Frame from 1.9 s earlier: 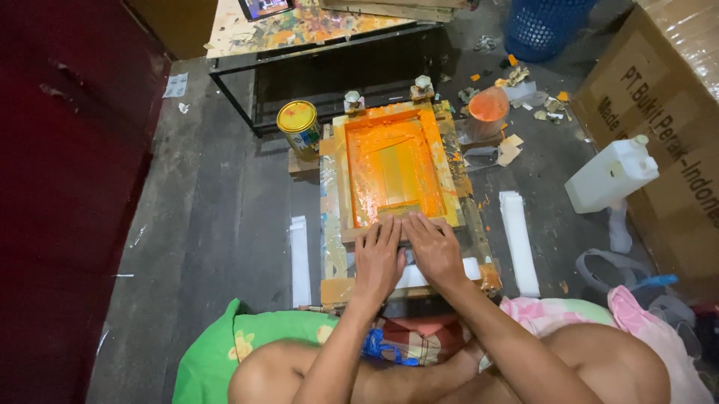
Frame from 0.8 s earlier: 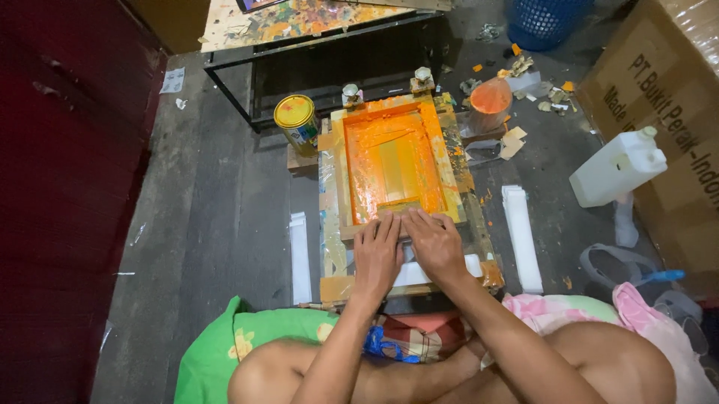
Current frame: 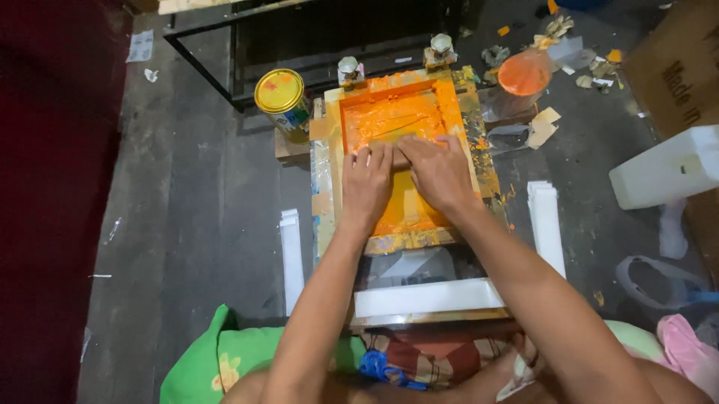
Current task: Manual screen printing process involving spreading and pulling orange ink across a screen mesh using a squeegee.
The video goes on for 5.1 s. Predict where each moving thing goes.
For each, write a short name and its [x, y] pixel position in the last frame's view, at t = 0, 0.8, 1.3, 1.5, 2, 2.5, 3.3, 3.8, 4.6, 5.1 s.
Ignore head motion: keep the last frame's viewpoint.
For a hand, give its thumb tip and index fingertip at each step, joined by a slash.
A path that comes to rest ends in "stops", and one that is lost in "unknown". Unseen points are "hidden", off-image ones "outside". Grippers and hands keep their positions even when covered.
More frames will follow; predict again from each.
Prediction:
wooden-handled squeegee: [399, 153] [403, 214] [408, 251] [411, 253] [408, 244] [407, 246] [406, 247] [407, 246] [408, 250] [410, 244]
left hand: [385, 159]/[390, 143] [397, 219]/[397, 212] [398, 257]/[402, 254] [401, 260]/[403, 254] [405, 278]/[403, 249] [405, 277]/[403, 251] [407, 281]/[403, 252] [409, 281]/[403, 251] [404, 269]/[404, 242] [403, 250]/[403, 237]
right hand: [414, 163]/[398, 144] [421, 222]/[419, 222] [425, 252]/[419, 257] [423, 258]/[413, 251] [428, 266]/[413, 239] [423, 267]/[413, 242] [423, 268]/[412, 243] [423, 268]/[412, 244] [423, 269]/[412, 244] [423, 250]/[418, 249]

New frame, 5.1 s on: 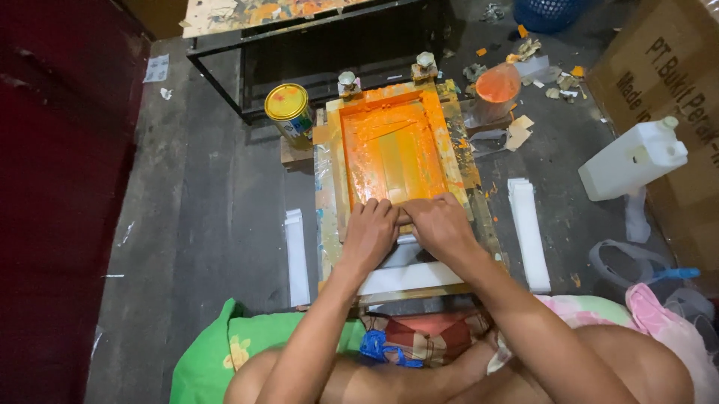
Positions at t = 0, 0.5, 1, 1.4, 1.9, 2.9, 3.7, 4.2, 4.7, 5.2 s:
wooden-handled squeegee: [402, 215] [388, 147] [389, 154] [398, 200] [400, 216] [400, 215] [398, 217] [400, 217] [394, 196] [385, 136]
left hand: [396, 222]/[396, 211] [381, 152]/[383, 140] [384, 157]/[384, 152] [396, 206]/[392, 202] [398, 230]/[397, 214] [406, 248]/[398, 215] [405, 248]/[397, 217] [398, 241]/[398, 214] [392, 203]/[393, 192] [380, 137]/[382, 131]
right hand: [414, 219]/[409, 217] [399, 151]/[387, 138] [398, 153]/[388, 151] [413, 204]/[402, 207] [411, 222]/[408, 227] [416, 233]/[402, 212] [417, 232]/[401, 214] [417, 238]/[402, 215] [408, 205]/[393, 189] [393, 139]/[384, 131]

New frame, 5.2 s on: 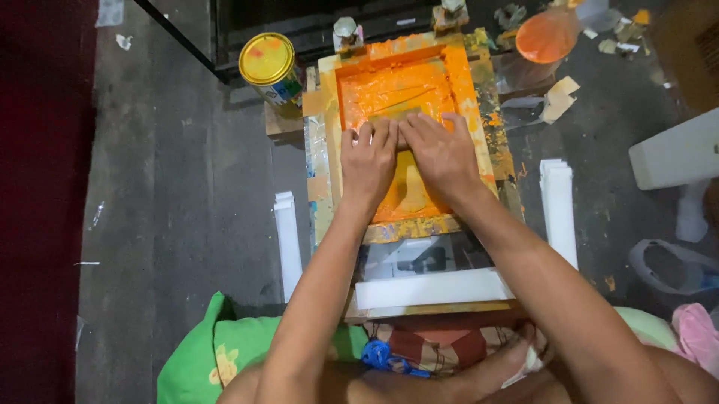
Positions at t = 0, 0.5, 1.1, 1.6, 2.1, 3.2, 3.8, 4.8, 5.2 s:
wooden-handled squeegee: [399, 129] [405, 160] [416, 230] [418, 235] [417, 234] [414, 234] [415, 235] [402, 177] [397, 128]
left hand: [393, 130]/[396, 122] [396, 161]/[400, 154] [405, 238]/[406, 232] [412, 256]/[414, 237] [417, 267]/[413, 238] [419, 268]/[412, 237] [418, 266]/[413, 236] [399, 192]/[403, 171] [392, 132]/[395, 118]
right hand: [409, 134]/[398, 123] [414, 160]/[408, 154] [438, 244]/[431, 233] [440, 257]/[422, 232] [433, 256]/[423, 231] [433, 256]/[421, 232] [432, 259]/[421, 236] [417, 194]/[402, 168] [409, 132]/[398, 117]

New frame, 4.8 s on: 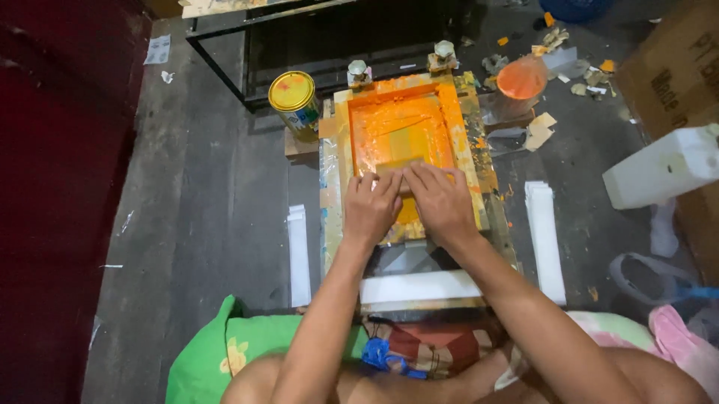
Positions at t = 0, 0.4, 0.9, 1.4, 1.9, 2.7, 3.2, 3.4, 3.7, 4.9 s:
wooden-handled squeegee: [402, 177] [399, 141] [410, 199] [416, 230] [417, 237] [415, 235] [416, 233] [415, 236] stops
left hand: [400, 191]/[403, 172] [394, 144]/[396, 132] [408, 203]/[407, 194] [409, 240]/[411, 226] [413, 261]/[417, 234] [413, 263]/[414, 235] [412, 258]/[414, 235] [412, 259]/[414, 235] [410, 259]/[413, 236] [404, 250]/[416, 235]
right hand: [415, 192]/[402, 168] [408, 144]/[399, 131] [424, 209]/[421, 200] [433, 233]/[429, 231] [430, 256]/[426, 248] [426, 249]/[419, 236] [426, 253]/[418, 235] [427, 256]/[417, 236] [427, 257]/[417, 238] [425, 244]/[415, 238]

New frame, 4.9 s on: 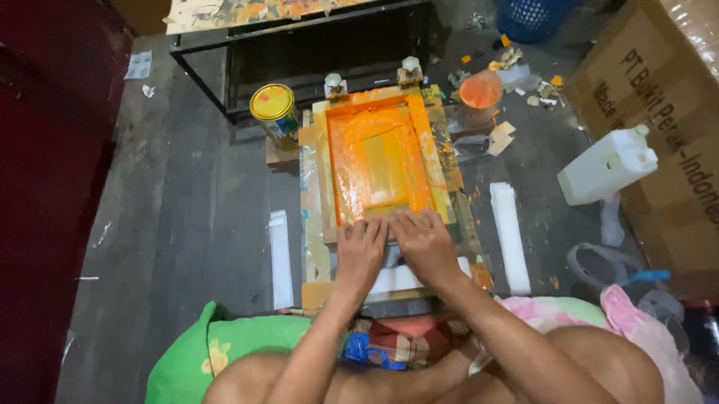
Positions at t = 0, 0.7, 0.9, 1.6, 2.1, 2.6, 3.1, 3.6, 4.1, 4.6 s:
wooden-handled squeegee: [388, 221] [369, 131] [370, 134] [386, 215] [385, 218] stops
left hand: [378, 232]/[389, 217] [362, 134]/[366, 124] [361, 134]/[368, 128] [380, 221]/[379, 215] [384, 241]/[385, 217] [388, 250]/[382, 217] stops
right hand: [396, 223]/[387, 218] [375, 139]/[370, 130] [377, 138]/[372, 129] [406, 225]/[396, 221] [399, 231]/[385, 220] [400, 235]/[386, 218] [401, 238]/[387, 218] [401, 240]/[385, 219] [394, 236]/[383, 223] [393, 236]/[384, 225]

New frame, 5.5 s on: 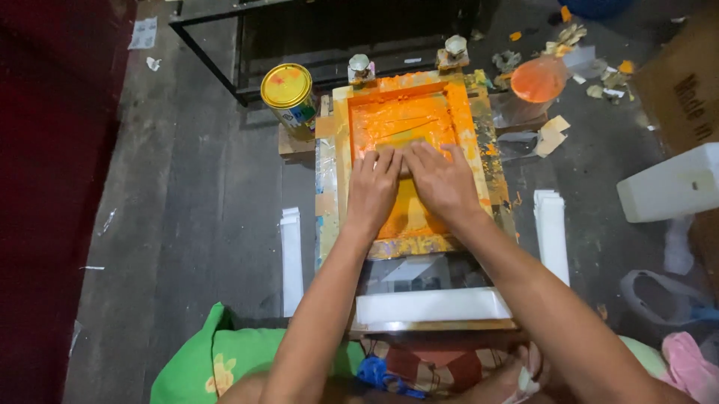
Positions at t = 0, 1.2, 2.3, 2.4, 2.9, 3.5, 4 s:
wooden-handled squeegee: [402, 160] [411, 248] [412, 246] [413, 247] [413, 251] stops
left hand: [396, 163]/[399, 153] [402, 252]/[403, 244] [415, 280]/[410, 249] [414, 278]/[410, 250] [416, 281]/[411, 256] [418, 284]/[412, 257] [407, 271]/[413, 252]
right hand: [415, 164]/[404, 149] [429, 254]/[425, 255] [423, 270]/[416, 247] [423, 269]/[416, 247] [422, 272]/[415, 252] [428, 269]/[416, 255] [430, 272]/[416, 256]

